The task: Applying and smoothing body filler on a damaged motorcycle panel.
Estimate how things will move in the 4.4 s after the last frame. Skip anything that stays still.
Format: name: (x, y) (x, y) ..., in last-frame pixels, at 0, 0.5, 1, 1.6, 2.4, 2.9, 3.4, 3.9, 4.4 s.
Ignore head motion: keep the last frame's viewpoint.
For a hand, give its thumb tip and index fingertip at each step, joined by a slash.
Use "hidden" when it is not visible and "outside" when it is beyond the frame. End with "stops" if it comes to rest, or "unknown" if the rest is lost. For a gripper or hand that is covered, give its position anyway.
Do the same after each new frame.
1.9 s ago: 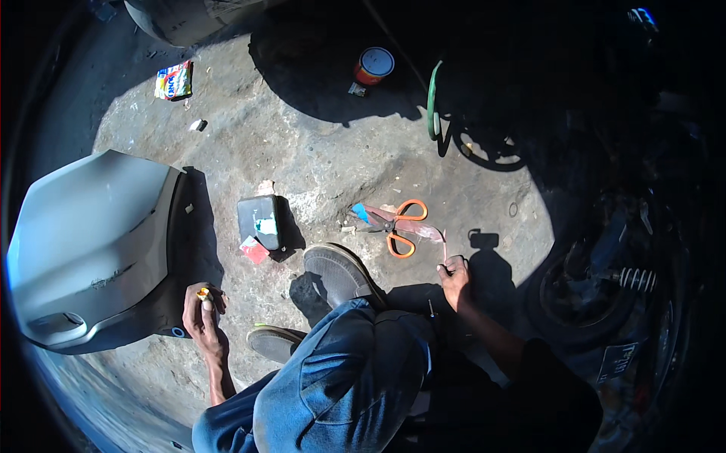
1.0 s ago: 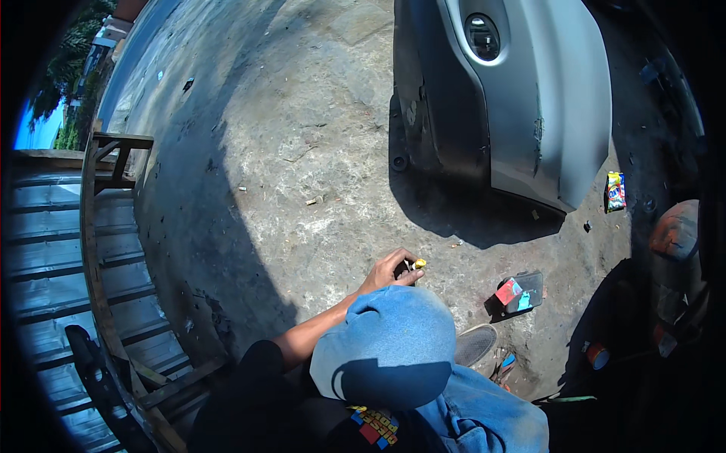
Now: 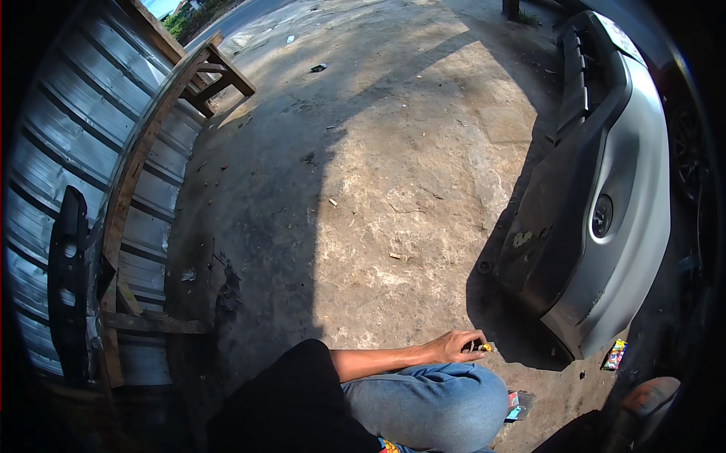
orange-handled scissors: outside outside (525, 432) (511, 448) outside outside (503, 426) (539, 450) (533, 419)
small yellow hardener tube: (484, 347) (537, 382) (570, 381) (552, 398) (537, 407) (546, 434) (570, 400) (538, 392) (526, 398)
left hand: (483, 357)/(483, 346) (530, 393)/(535, 382) (563, 389)/(578, 378) (544, 396)/(564, 393) (529, 404)/(546, 406) (540, 439)/(546, 435) (571, 404)/(561, 404) (536, 398)/(541, 392) (524, 404)/(525, 396)
right hand: (488, 339)/(479, 328) (545, 369)/(528, 351) (545, 438)/(533, 405) (526, 446)/(526, 426) (526, 450)/(528, 434) (498, 433)/(480, 432) (490, 422)/(484, 428) (535, 444)/(540, 437) (528, 439)/(540, 435)

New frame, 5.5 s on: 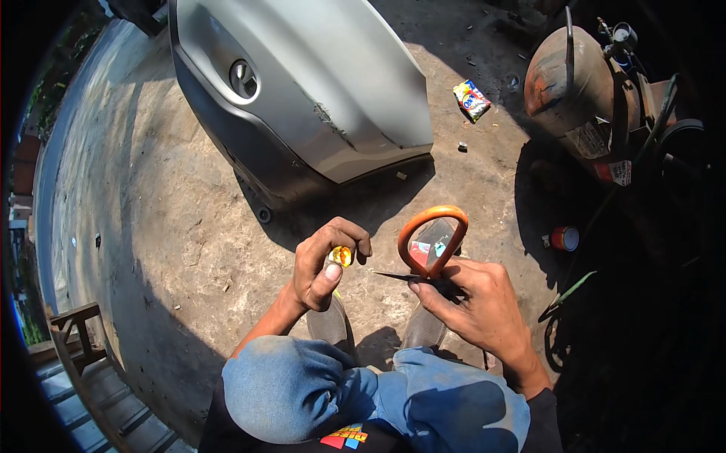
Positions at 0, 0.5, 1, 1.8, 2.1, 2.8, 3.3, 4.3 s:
orange-handled scissors: (428, 263) (598, 198) (583, 75) (454, 244) (435, 252) (409, 260) (427, 252) (459, 258)
small yellow hardener tube: (341, 256) (346, 244) (343, 239) (364, 241) (376, 262) (380, 267) (383, 264) (372, 242)
left hand: (340, 267)/(353, 253) (348, 256)/(355, 240) (346, 251)/(354, 238) (369, 250)/(375, 228) (369, 269)/(384, 245) (361, 276)/(379, 251) (368, 270)/(384, 249) (370, 252)/(375, 234)
right hand: (418, 293)/(423, 279) (587, 198)/(589, 195) (573, 81)/(575, 82) (443, 272)/(454, 256) (439, 279)/(450, 261) (429, 286)/(441, 268) (431, 276)/(438, 257) (464, 275)/(466, 261)

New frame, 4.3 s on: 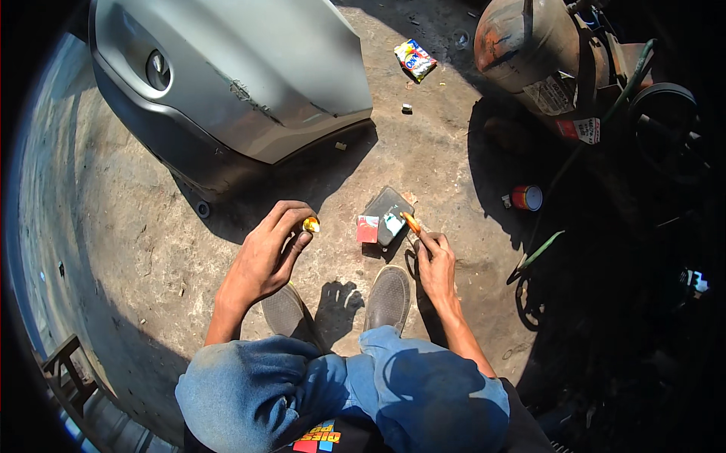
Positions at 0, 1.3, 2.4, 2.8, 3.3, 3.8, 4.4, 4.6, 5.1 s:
orange-handled scissors: (414, 228) (411, 237) (498, 298) stops
small yellow hardener tube: (311, 225) (316, 225) (366, 249) (374, 270) (447, 227) hidden hidden hidden hidden
red plastic filler spreader: (368, 229) (368, 229) (368, 229) (368, 229) (368, 229) (371, 228) (388, 243) (417, 231) (416, 226)
left hand: (310, 237)/(312, 216) (316, 236)/(316, 216) (367, 260)/(371, 250) (373, 278)/(378, 276) (380, 266)/(383, 252) (361, 226)/(351, 214) (381, 253)/(383, 260) (384, 255)/(380, 248) (363, 244)/(376, 217)
right hand: (421, 245)/(421, 230) (421, 254)/(424, 233) (465, 285)/(477, 269) (373, 290)/(366, 259) (437, 233)/(444, 224) (541, 205)/(555, 212) (384, 254)/(381, 250) (424, 233)/(420, 231) (417, 224)/(420, 220)

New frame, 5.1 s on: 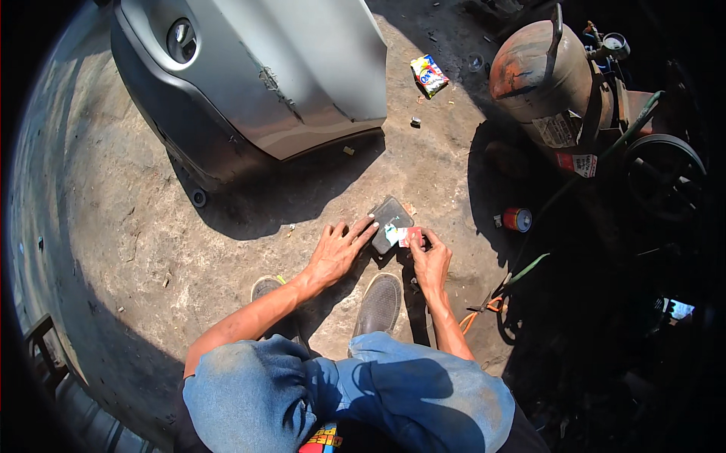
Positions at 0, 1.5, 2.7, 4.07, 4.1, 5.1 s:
red plastic filler spreader: (411, 237) (396, 228) (414, 226) (408, 232) (408, 228) (409, 220)
left hand: (359, 250)/(375, 225) (351, 245)/(374, 221) (376, 253)/(389, 188) stops
right hand: (414, 235)/(415, 232) (403, 233)/(400, 222) (416, 226)/(419, 222) (413, 245)/(410, 227) (417, 242)/(414, 224) (415, 219)/(417, 212)

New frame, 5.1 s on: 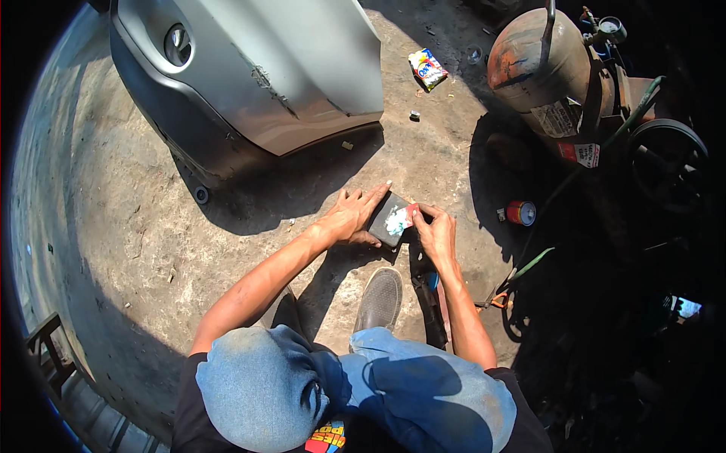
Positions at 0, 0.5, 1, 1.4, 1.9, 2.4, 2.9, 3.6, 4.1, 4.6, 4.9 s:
red plastic filler spreader: (410, 214) (398, 231) (405, 216) (396, 214) (410, 207) (404, 214) (409, 209) (395, 215) (396, 216) (408, 234) (393, 237)
right hand: (415, 212)/(418, 205) (407, 249)/(397, 230) (410, 226)/(405, 212) (404, 223)/(400, 209) (416, 205)/(414, 200) (415, 228)/(408, 210) (415, 205)/(414, 200) (403, 213)/(404, 207) (399, 219)/(398, 210) (412, 252)/(409, 234) (399, 250)/(394, 236)

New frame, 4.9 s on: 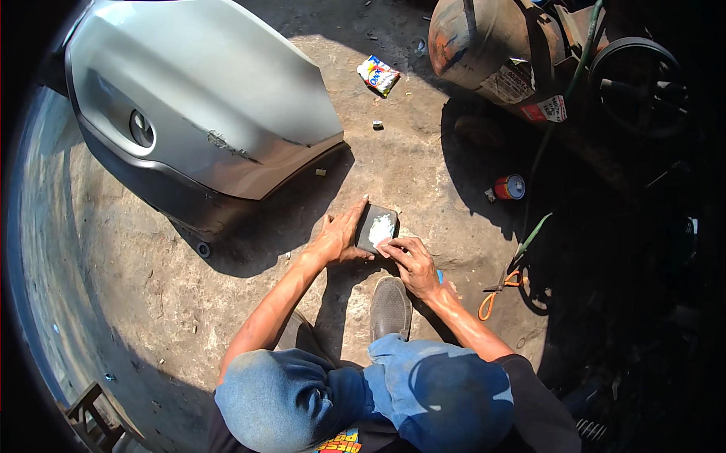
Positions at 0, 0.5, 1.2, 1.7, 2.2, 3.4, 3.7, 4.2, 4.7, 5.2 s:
red plastic filler spreader: (386, 246) (389, 224) (386, 226) (390, 245) (387, 234) (398, 213) (391, 227) (392, 237) (400, 227) (402, 226)
right hand: (395, 257)/(385, 245) (394, 221)/(395, 215) (397, 240)/(386, 223) (390, 258)/(390, 240) (389, 248)/(386, 234) (399, 204)/(404, 204) (390, 221)/(393, 218) (413, 259)/(391, 240) (414, 238)/(408, 225) (407, 219)/(410, 215)

